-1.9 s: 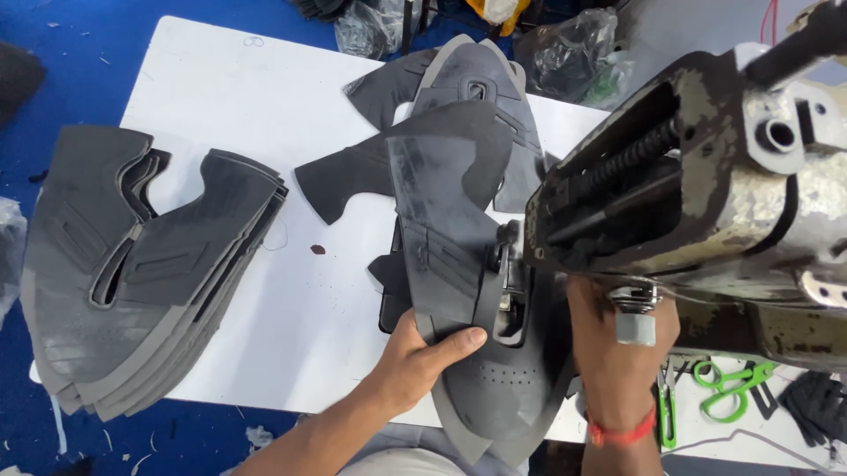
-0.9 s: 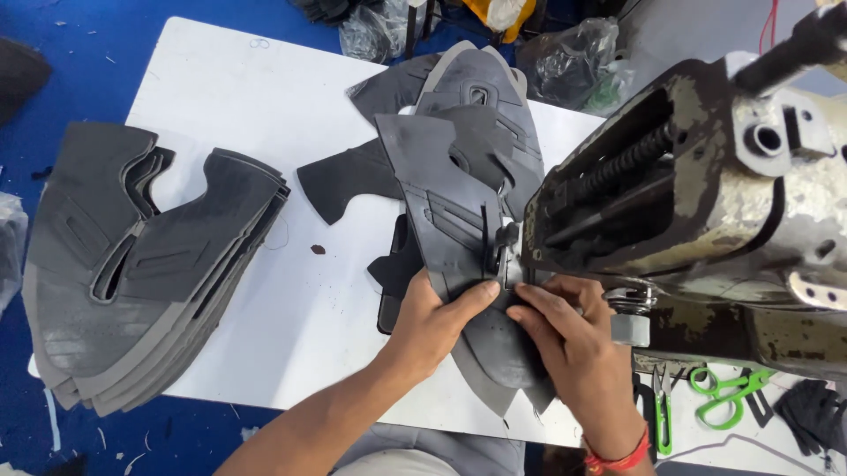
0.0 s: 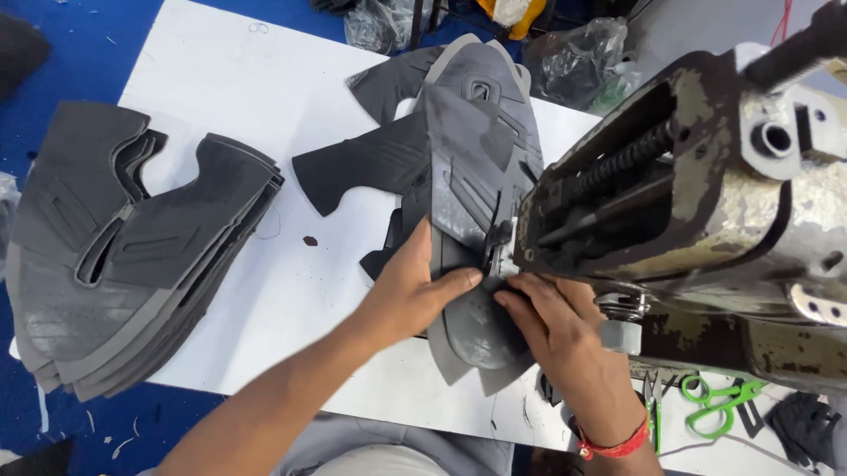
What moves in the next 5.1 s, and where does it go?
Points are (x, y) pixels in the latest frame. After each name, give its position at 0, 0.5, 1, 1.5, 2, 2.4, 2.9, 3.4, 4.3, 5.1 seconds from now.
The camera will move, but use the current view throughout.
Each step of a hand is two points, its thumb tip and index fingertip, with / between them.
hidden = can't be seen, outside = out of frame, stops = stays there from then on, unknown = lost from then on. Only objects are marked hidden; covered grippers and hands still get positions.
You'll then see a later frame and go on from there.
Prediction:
dark grey shoe upper: (470, 238) (465, 261) (470, 271) (467, 264) (483, 301) (451, 296) (458, 275) (456, 275) (461, 251) (450, 262)
left hand: (477, 274)/(465, 215) (498, 239)/(515, 219) (500, 181)/(498, 186) (483, 298)/(484, 296) (483, 259)/(461, 241) (495, 238)/(482, 213) (481, 298)/(449, 225) (480, 298)/(445, 217) (490, 228)/(476, 164) (415, 198)/(412, 141)
right hand: (506, 298)/(517, 277) (494, 287)/(512, 278) (509, 310)/(551, 270) (510, 311)/(525, 285) (515, 303)/(517, 274) (497, 314)/(502, 285) (514, 317)/(506, 291) (495, 325)/(502, 293) (497, 298)/(505, 273) (503, 342)/(510, 302)

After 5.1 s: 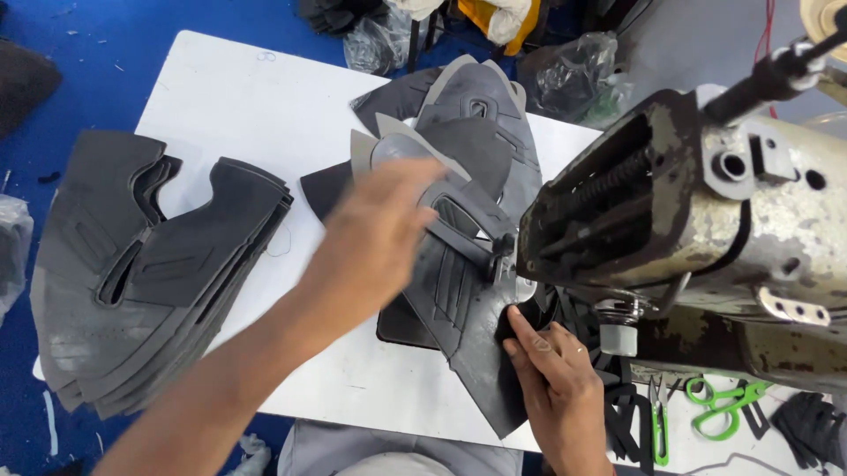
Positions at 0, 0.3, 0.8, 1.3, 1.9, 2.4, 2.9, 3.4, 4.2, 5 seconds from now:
dark grey shoe upper: (457, 271) (467, 269) (459, 333) (476, 341) (481, 343) (486, 316) (475, 269) (460, 271) (449, 258) (462, 298)
left hand: (423, 211)/(419, 159) (477, 246)/(487, 245) (477, 304)/(470, 275) (490, 299)/(475, 287) (487, 319)/(479, 285) (469, 330)/(438, 326) (465, 292)/(468, 287) (475, 301)/(463, 292) (489, 300)/(470, 292) (483, 286)/(469, 293)
right hand: (510, 346)/(516, 308) (499, 346)/(510, 305) (589, 348)/(627, 326) (461, 406)/(515, 330) (445, 409)/(513, 338) (464, 377)/(523, 314) (475, 324)/(533, 272) (515, 295)/(526, 293) (503, 336)/(527, 298) (516, 335)/(531, 292)

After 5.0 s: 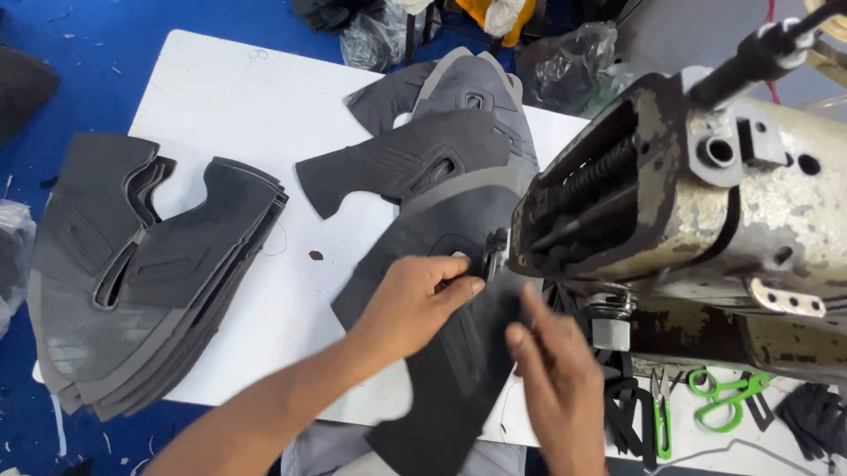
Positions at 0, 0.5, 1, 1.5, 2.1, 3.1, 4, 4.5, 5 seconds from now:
dark grey shoe upper: (457, 297) (471, 281) (464, 262) (457, 222) (463, 194) (442, 247) stops
dark grey shoe upper: (126, 262) (126, 262) (126, 262) (126, 262) (126, 262) (126, 262) (126, 262) (123, 269) (282, 335)
black U-shaped trim strip: hidden hidden hidden hidden hidden hidden (423, 451) (434, 434) (432, 410)
left hand: (479, 285)/(465, 292) (472, 324)/(471, 288) (478, 306)/(487, 259) (478, 257)/(497, 220) (481, 231)/(485, 203) (330, 335)/(335, 312) (358, 353)/(372, 337) (101, 264)/outside (259, 429)/(251, 359)
right hand: (512, 334)/(528, 291) (507, 380)/(534, 328) (532, 354)/(550, 309) (535, 289)/(549, 280) (550, 267)/(554, 250) (612, 269)/(624, 259) outside/(417, 462) outside/(413, 449) outside/(465, 465)

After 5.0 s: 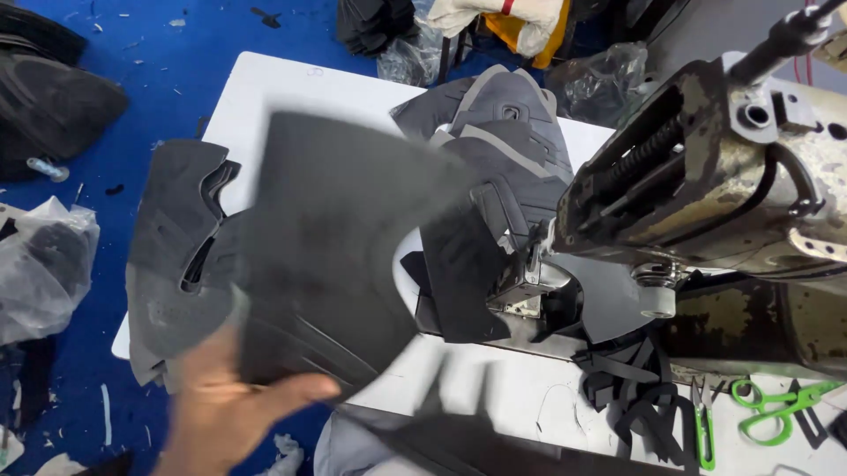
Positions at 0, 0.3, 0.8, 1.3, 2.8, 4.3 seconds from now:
dark grey shoe upper: (337, 304) (534, 364) (522, 319) (514, 316) (509, 318) (498, 310)
black U-shaped trim strip: (461, 410) (474, 407) (508, 399) (575, 383) (508, 335) (514, 314)
left hand: (322, 382)/(313, 322) (466, 385)/(477, 356) (482, 280)/(493, 275) (483, 356)/(495, 345) (502, 373)/(497, 339) (498, 354)/(500, 342)
right hand: outside/(494, 466) (587, 411)/(615, 372) (636, 322)/(632, 309) (550, 407)/(549, 378) (584, 388)/(597, 370) (518, 320)/(517, 307)

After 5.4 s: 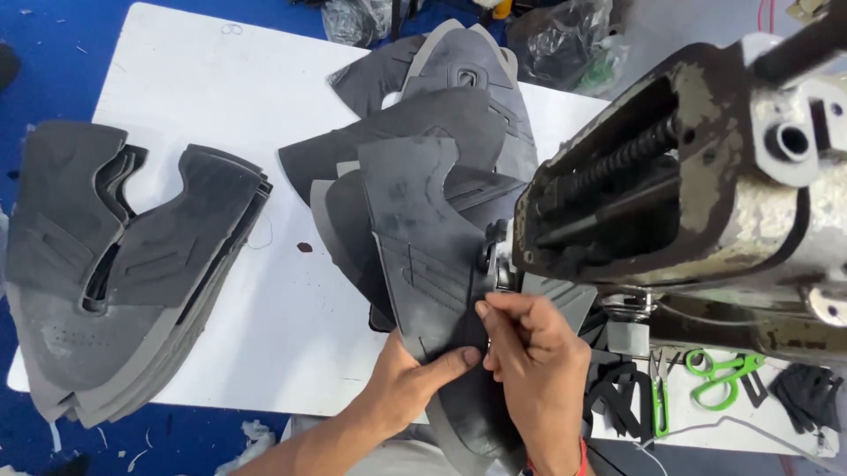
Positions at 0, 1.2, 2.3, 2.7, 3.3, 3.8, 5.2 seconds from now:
dark grey shoe upper: (347, 225) outside hidden hidden hidden hidden hidden
dark grey shoe upper: (457, 297) (462, 296) (464, 256) (468, 250) (479, 257) (468, 268) (474, 289)
black U-shaped trim strip: (482, 304) (480, 315) (487, 254) (490, 242) (510, 215) hidden (497, 280)
left hand: (471, 354)/(475, 337) (471, 343)/(478, 317) (487, 286)/(488, 267) (481, 284)/(448, 227) (487, 251)/(465, 175) (501, 235)/(539, 205) (490, 252)/(479, 221)
right hand: (489, 312)/(490, 300) (587, 106)/(602, 79) (509, 306)/(515, 272) (513, 303)/(518, 277) (503, 292)/(518, 277) (501, 292)/(542, 261) (503, 316)/(511, 282)

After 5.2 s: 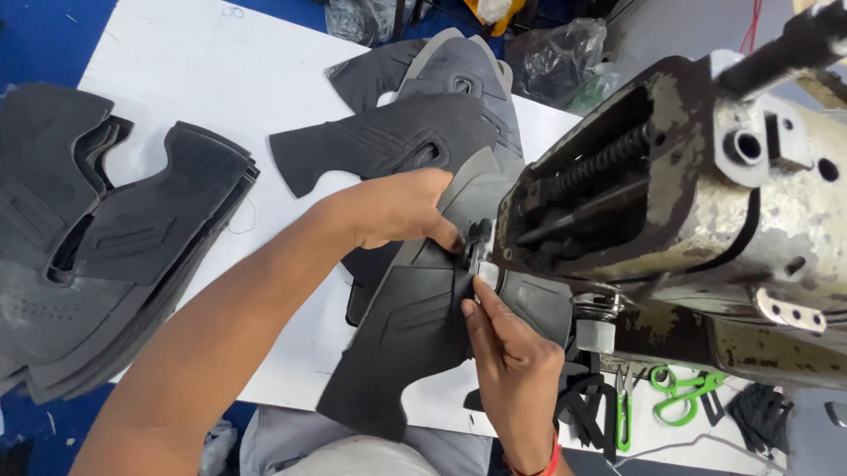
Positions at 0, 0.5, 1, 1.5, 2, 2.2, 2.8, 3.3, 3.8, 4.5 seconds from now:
dark grey shoe upper: (443, 284) (425, 300) (426, 295) (441, 273) (437, 254) (444, 240) (442, 238) (438, 250) (423, 316) (446, 337)
black U-shaped trim strip: (466, 278) (455, 306) (456, 298) (464, 267) (472, 229) (463, 213) (436, 204) (441, 175) (443, 235) (446, 324)
left hand: (462, 250)/(454, 220) (449, 295)/(436, 225) (450, 302)/(434, 207) (455, 272)/(442, 181) (468, 233)/(455, 149) (452, 231)/(439, 172) (402, 197)/(341, 126) (446, 234)/(449, 242) (448, 284)/(452, 255) (459, 308)/(449, 276)
right hand: (468, 312)/(479, 280) (473, 316)/(477, 286) (453, 331)/(473, 291) (461, 319)/(478, 284) (474, 299)/(483, 271) (479, 312)/(498, 281) (460, 338)/(479, 291) (453, 338)/(466, 292) (553, 351)/(603, 317) (426, 404)/(502, 316)

